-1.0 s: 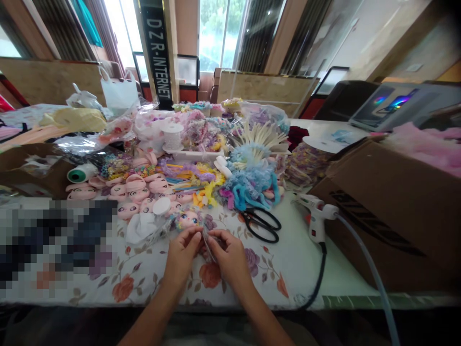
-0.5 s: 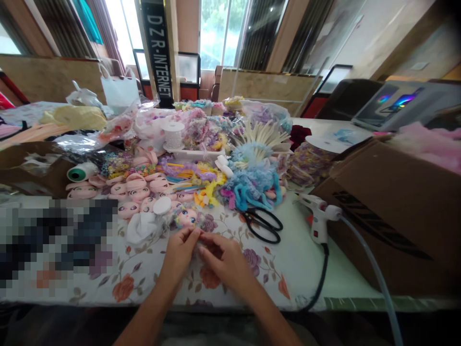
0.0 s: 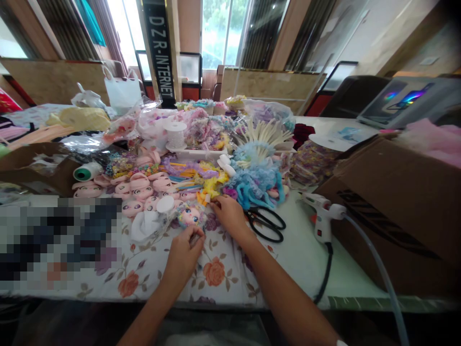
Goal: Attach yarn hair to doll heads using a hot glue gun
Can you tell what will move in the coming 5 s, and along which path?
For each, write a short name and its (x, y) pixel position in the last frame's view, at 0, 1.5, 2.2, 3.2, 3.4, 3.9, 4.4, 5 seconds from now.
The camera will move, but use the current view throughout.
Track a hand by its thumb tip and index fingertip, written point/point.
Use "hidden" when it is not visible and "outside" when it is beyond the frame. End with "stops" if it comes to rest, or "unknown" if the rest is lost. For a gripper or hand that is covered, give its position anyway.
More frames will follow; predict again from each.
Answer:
left hand: (203, 237)/(204, 239) (210, 231)/(215, 227) (204, 233)/(202, 230) (191, 235)/(194, 233) (188, 232)/(191, 230) (188, 232)/(192, 233) (186, 230)/(190, 233) (188, 228)/(188, 228)
right hand: (212, 203)/(211, 204) (211, 232)/(210, 233) (211, 235)/(214, 237) (208, 237)/(209, 239) (205, 238)/(206, 240) (202, 238)/(203, 240) (195, 238)/(199, 240) (192, 234)/(193, 235)

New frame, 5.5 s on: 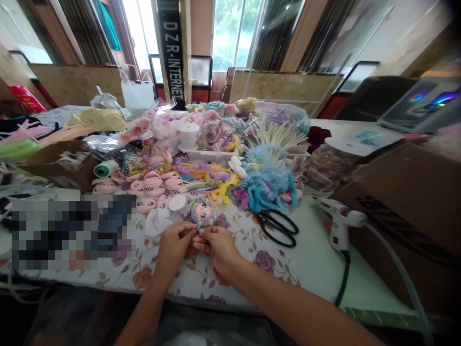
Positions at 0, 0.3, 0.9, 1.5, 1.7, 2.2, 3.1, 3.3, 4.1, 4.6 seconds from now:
doll head with pastel yarn hair: (203, 213) (203, 211) (203, 211) (203, 210) (202, 210) (203, 211) (203, 211) (203, 211) (205, 212) (223, 218)
left hand: (195, 229)/(197, 227) (191, 229)/(193, 221) (190, 229)/(193, 224) (190, 227)/(190, 218) (191, 225)/(194, 223) (191, 225)/(194, 222) (197, 229)/(196, 223) (197, 229)/(196, 223) (207, 237)/(211, 225) (201, 216)/(202, 208)

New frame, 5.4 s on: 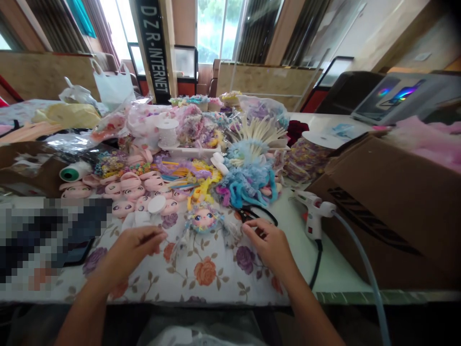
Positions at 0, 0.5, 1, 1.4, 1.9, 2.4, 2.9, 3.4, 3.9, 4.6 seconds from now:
doll head with pastel yarn hair: (203, 219) (208, 220) (202, 213) (206, 214) (206, 215) (198, 209) (195, 216) stops
black-handled scissors: (256, 217) (256, 217) (256, 217) (256, 217) (256, 217) (256, 217) (256, 217) (256, 217) (254, 221) (278, 257)
left hand: (167, 235)/(168, 239) (205, 223)/(198, 205) (198, 209)/(196, 199) (199, 209)/(196, 200) (198, 218)/(192, 200) (194, 208)/(191, 199) (181, 235)/(179, 215) (187, 266)/(186, 270) (219, 254)/(214, 252) (221, 253)/(225, 251)
right hand: (245, 225)/(242, 229) (221, 226)/(222, 219) (223, 216)/(218, 210) (216, 222)/(221, 218) (219, 222)/(223, 214) (217, 233)/(220, 216) (240, 242)/(238, 236) (255, 227)/(251, 224) (251, 222)/(256, 220) (266, 257)/(269, 261)

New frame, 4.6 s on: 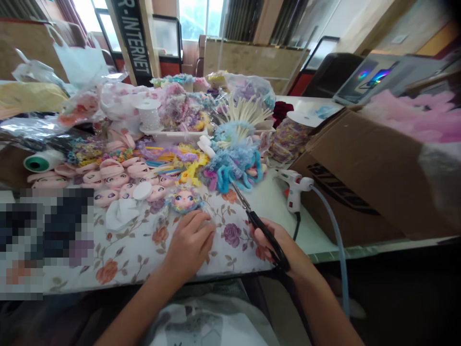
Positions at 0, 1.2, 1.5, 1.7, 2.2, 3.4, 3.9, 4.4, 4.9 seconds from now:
doll head with pastel yarn hair: (184, 200) (186, 196) (176, 192) stops
black-handled scissors: (261, 229) (246, 235) (243, 240) (236, 246) (196, 251) (195, 252) stops
left hand: (209, 230)/(212, 228) (176, 204)/(191, 186) (162, 204)/(177, 195) (155, 221)/(158, 217) (162, 227)/(164, 228) (159, 223)/(160, 226) (160, 225)/(162, 227) (163, 224)/(164, 223) (163, 223)/(165, 226)
right hand: (250, 229)/(253, 233) (249, 234)/(239, 244) (246, 239)/(235, 250) (236, 245)/(235, 258) (193, 230)/(191, 264) (192, 234)/(194, 269) (185, 240)/(193, 267) stops

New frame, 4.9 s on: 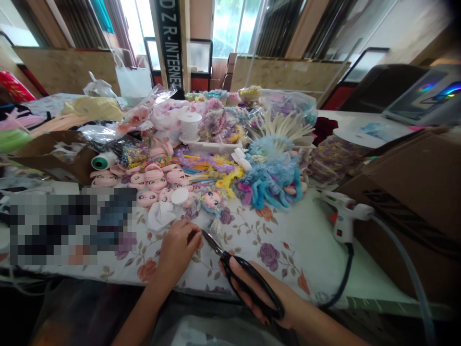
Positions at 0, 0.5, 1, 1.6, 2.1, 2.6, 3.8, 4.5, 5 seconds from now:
black-handled scissors: (239, 272) (239, 272) (269, 274) (260, 284) (255, 279) (256, 280) (255, 282) (260, 287) (253, 280)
left hand: (199, 232)/(200, 236) (199, 231)/(201, 236) (176, 229)/(176, 229) (201, 245)/(205, 243) (204, 242)/(206, 244) (203, 242)/(205, 245) (204, 242)/(206, 245) (199, 249)/(205, 251) (198, 248)/(204, 251)
right hand: (227, 256)/(231, 286) (225, 254)/(231, 283) (260, 256)/(263, 295) (244, 264)/(258, 299) (240, 265)/(254, 296) (240, 267)/(256, 297) (234, 269)/(257, 298) (244, 272)/(263, 303) (232, 266)/(256, 299)

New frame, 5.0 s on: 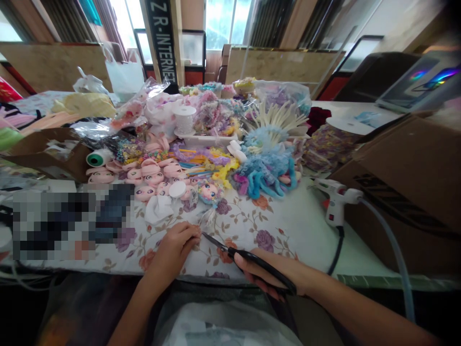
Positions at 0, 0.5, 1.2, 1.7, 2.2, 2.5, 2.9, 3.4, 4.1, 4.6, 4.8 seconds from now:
doll head with pastel yarn hair: (210, 192) (210, 192) (210, 192) (210, 192) (210, 192) (209, 191) (211, 192) (209, 190) (237, 197) (229, 205) (231, 201)
black-handled scissors: (249, 261) (244, 261) (265, 234) (273, 223) (274, 206) (298, 207) stops
left hand: (197, 237)/(203, 240) (198, 238)/(203, 241) (43, 111)/(37, 115) unknown
right hand: (229, 251)/(253, 280) (223, 256)/(236, 277) unknown

